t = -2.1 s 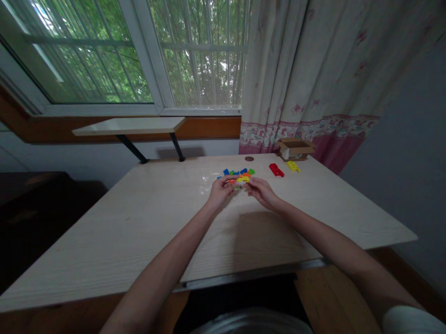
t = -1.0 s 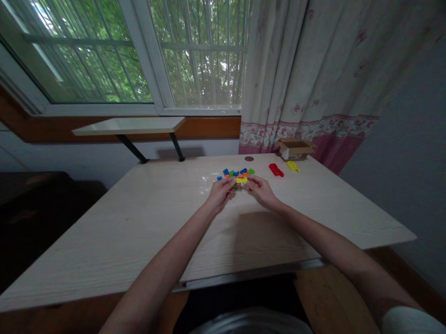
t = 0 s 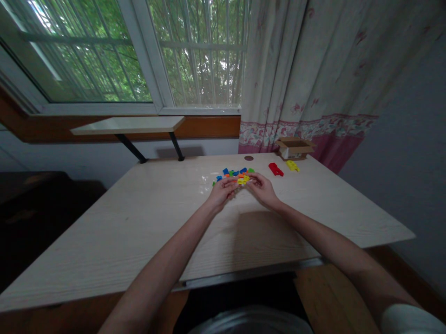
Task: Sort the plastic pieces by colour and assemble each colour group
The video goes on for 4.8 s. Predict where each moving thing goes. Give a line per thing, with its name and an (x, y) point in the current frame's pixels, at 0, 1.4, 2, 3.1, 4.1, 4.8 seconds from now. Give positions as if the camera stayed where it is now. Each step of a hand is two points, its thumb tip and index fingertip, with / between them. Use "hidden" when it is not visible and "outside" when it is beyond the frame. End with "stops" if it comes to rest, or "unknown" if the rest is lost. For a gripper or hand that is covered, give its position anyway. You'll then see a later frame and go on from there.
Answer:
yellow plastic piece: (243, 180) (293, 169) (297, 173) (297, 172) hidden (296, 172)
left hand: (240, 184)/(240, 180) (237, 182)/(237, 179) (237, 182)/(237, 179) (238, 182)/(237, 180) (221, 178)/(222, 176) (220, 183)/(220, 174)
right hand: (247, 183)/(245, 175) (289, 171)/(294, 169) (296, 176)/(301, 173) (294, 174)/(301, 172) (276, 170)/(276, 168) (245, 192)/(240, 179)

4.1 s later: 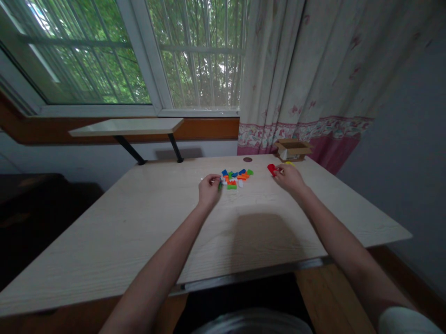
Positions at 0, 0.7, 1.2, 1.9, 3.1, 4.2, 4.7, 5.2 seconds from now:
blue plastic piece: hidden (218, 181) (219, 183) (217, 183) (228, 178) (239, 184) (240, 182) (243, 182)
left hand: (220, 179)/(221, 177) (219, 184)/(219, 176) (221, 189)/(222, 177) (219, 187)/(218, 178) (234, 184)/(229, 173) (236, 185)/(234, 180) (237, 185)/(235, 178) (240, 186)/(238, 179)
right hand: (275, 171)/(275, 169) (244, 193)/(239, 180) (244, 194)/(240, 180) (244, 194)/(241, 180) (249, 186)/(244, 177) (244, 185)/(241, 181) (244, 187)/(243, 180) (247, 183)/(243, 182)

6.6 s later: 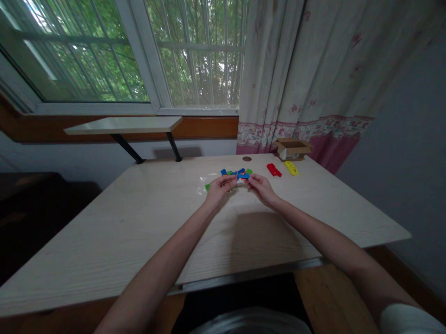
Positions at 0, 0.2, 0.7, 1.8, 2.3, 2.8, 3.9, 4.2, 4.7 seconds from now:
blue plastic piece: (243, 176) (241, 177) (241, 178) (239, 180) stops
right hand: (248, 179)/(246, 179) (246, 181)/(245, 178) (244, 184)/(244, 177) (243, 185)/(241, 175) (244, 184)/(243, 177) (244, 184)/(243, 176) (240, 191)/(240, 181) stops

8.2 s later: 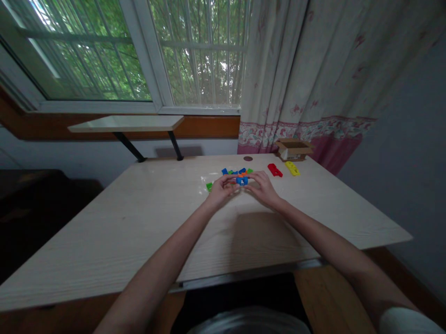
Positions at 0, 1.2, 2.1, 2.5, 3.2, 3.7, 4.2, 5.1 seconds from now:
blue plastic piece: (242, 181) (241, 182) (241, 182) (241, 183) (242, 191) (257, 176) (248, 180) (307, 171)
left hand: (241, 186)/(238, 178) (239, 186)/(236, 180) (239, 186)/(237, 180) (237, 185)/(238, 179) (242, 187)/(239, 182) (236, 179)/(234, 179) (229, 181)/(229, 180) (226, 183)/(227, 183)
right hand: (244, 187)/(243, 178) (244, 186)/(242, 175) (245, 186)/(243, 179) (244, 188)/(242, 176) (242, 197)/(241, 187) (263, 169)/(252, 182) (249, 178)/(249, 185) (301, 172)/(312, 169)

